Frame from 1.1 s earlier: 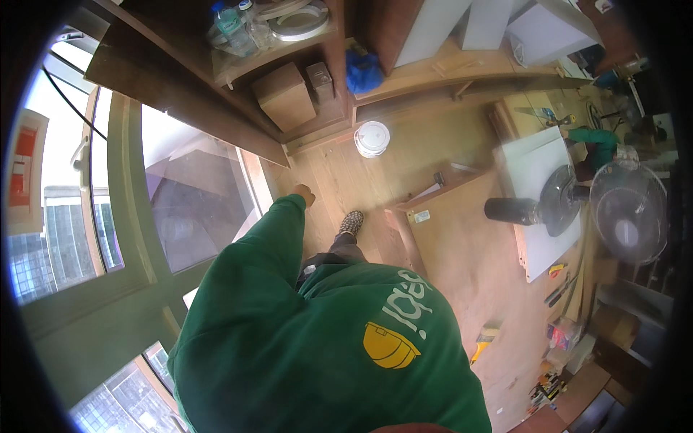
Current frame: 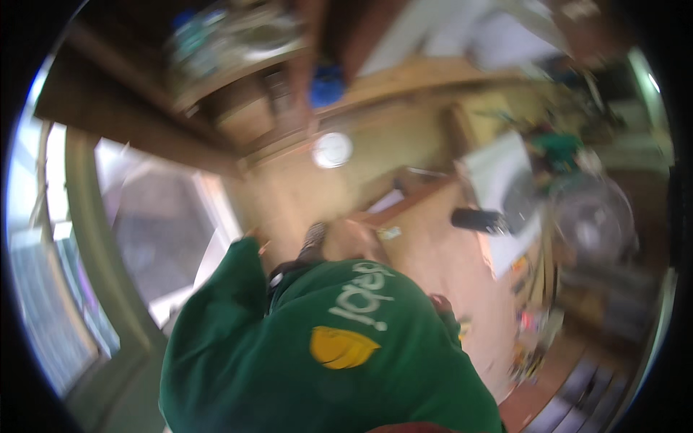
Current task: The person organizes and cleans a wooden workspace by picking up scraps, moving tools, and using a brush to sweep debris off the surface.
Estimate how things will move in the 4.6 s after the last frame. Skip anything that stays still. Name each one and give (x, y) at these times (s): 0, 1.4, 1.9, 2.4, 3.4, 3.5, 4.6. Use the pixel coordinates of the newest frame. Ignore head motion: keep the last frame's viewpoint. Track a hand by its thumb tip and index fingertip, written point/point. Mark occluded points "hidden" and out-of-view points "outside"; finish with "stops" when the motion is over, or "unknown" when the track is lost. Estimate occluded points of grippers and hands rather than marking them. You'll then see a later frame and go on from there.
left hand: (270, 240)/(268, 243) (271, 204)/(266, 198) (270, 208)/(265, 202) (265, 210)/(262, 202) (255, 232)/(257, 219) stops
right hand: (429, 295)/(431, 292) (395, 316)/(393, 317) (394, 312)/(391, 320) (392, 317)/(392, 316) (399, 313)/(396, 316) stops

